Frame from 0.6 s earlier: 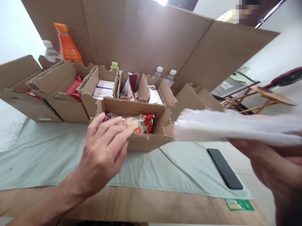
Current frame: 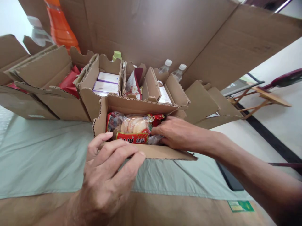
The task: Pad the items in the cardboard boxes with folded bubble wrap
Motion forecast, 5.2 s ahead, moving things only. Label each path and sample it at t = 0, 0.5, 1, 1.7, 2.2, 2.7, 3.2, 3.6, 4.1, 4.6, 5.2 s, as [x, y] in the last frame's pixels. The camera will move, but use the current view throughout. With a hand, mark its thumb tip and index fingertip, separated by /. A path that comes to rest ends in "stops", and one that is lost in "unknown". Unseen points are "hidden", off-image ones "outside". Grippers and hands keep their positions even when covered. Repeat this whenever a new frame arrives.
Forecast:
cardboard box with rice cracker bag: [138, 132] [137, 131] [159, 170] [174, 171] [226, 172] [206, 142] [205, 140] [195, 129] [178, 98] stops
cardboard box with white carton: [168, 91] [168, 91] [168, 91] [168, 91] [168, 91] [168, 91] [168, 91] [168, 91] [168, 91] [168, 91] [190, 157]
bubble wrap sheet: [156, 139] [164, 134] [183, 191] [196, 188] hidden hidden hidden hidden hidden hidden hidden
left hand: [129, 157]/[145, 155] [112, 150]/[105, 131] [123, 199]/[114, 168] [144, 180]/[138, 159] [153, 182]/[154, 157] [150, 184]/[157, 170] [152, 173]/[159, 161] [169, 106]/[173, 99] [169, 116]/[173, 106] [132, 164]/[139, 156] [122, 156]/[126, 148]
right hand: [162, 134]/[157, 138] [166, 157]/[171, 140] [183, 209]/[190, 198] [192, 211]/[194, 191] [226, 201]/[262, 200] [204, 168]/[245, 171] [206, 163]/[244, 166] [201, 156]/[239, 159] [177, 143]/[188, 135] [177, 140]/[181, 127] [219, 208]/[214, 197]

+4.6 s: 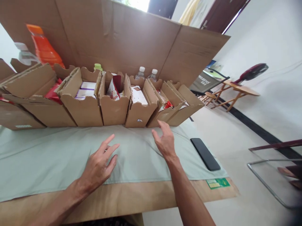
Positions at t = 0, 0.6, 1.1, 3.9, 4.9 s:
cardboard box with white carton: [141, 104] [153, 138] [170, 173] [94, 127] [94, 127]
bubble wrap sheet: hidden hidden hidden outside [123, 186]
left hand: [114, 154]/[120, 147] [105, 149]/[109, 142] [127, 174]/[125, 149] outside [110, 186]/[108, 160]
right hand: [154, 130]/[156, 120] [177, 172]/[172, 163] [178, 209]/[191, 189] [93, 180]/[83, 169] [130, 225]/[121, 225]

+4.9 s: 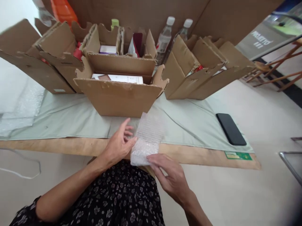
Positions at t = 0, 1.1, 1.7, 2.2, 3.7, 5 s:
bubble wrap sheet: [147, 141] [146, 139] [145, 143] [144, 142] hidden [150, 90]
left hand: [136, 140]/[132, 123] [137, 148]/[142, 143] [137, 149]/[141, 142] [136, 137]/[138, 130] [125, 131]/[128, 128] [103, 108]/[92, 94]
right hand: [153, 166]/[147, 164] [157, 152]/[154, 146] [152, 150]/[147, 145] [148, 142]/[150, 139] unknown

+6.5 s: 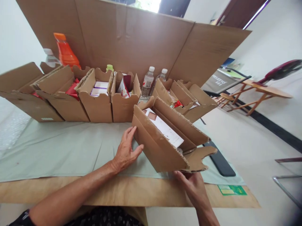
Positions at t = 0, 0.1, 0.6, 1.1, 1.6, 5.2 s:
cardboard box with white carton: [166, 138] [169, 137] [162, 126] [154, 109] [153, 94] [153, 94]
bubble wrap sheet: [180, 151] [178, 150] [168, 146] hidden hidden hidden
left hand: [141, 144]/[136, 127] [145, 148]/[141, 129] [149, 157]/[144, 129] [137, 144]/[139, 130] [136, 150]/[142, 140] outside
right hand: [173, 168]/[175, 162] [171, 164]/[171, 162] [162, 154]/[166, 154] [155, 130]/[158, 133] [146, 130]/[144, 124] unknown

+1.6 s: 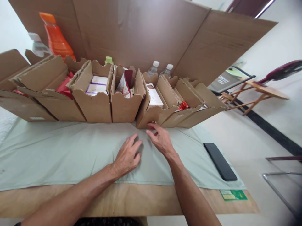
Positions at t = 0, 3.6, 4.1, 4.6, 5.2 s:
bubble wrap sheet: hidden outside outside outside [92, 207]
left hand: [137, 153]/[143, 143] outside outside outside [70, 187]/[77, 176]

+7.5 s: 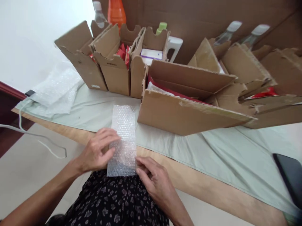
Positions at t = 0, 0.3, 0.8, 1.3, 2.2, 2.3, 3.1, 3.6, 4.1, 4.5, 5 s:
bubble wrap sheet: [123, 141] [117, 137] [112, 130] [113, 124] [112, 126] [111, 130] [106, 134] [142, 158] outside [213, 71] [180, 86]
left hand: [113, 143]/[124, 137] [108, 172]/[121, 162] [109, 149]/[113, 145] [110, 142]/[111, 132] [113, 142]/[114, 134] [113, 148]/[116, 140] [110, 145]/[113, 136] [137, 164]/[144, 144] [165, 106]/[179, 89] [163, 106]/[175, 99] [164, 106]/[174, 99]
right hand: [139, 168]/[132, 159] [136, 163]/[129, 158] [130, 151]/[128, 140] [126, 155]/[123, 148] [129, 147]/[123, 143] [127, 147]/[121, 144] [125, 144]/[119, 139] [143, 166]/[142, 155] outside [225, 76]/[219, 75] [195, 92]/[199, 97]

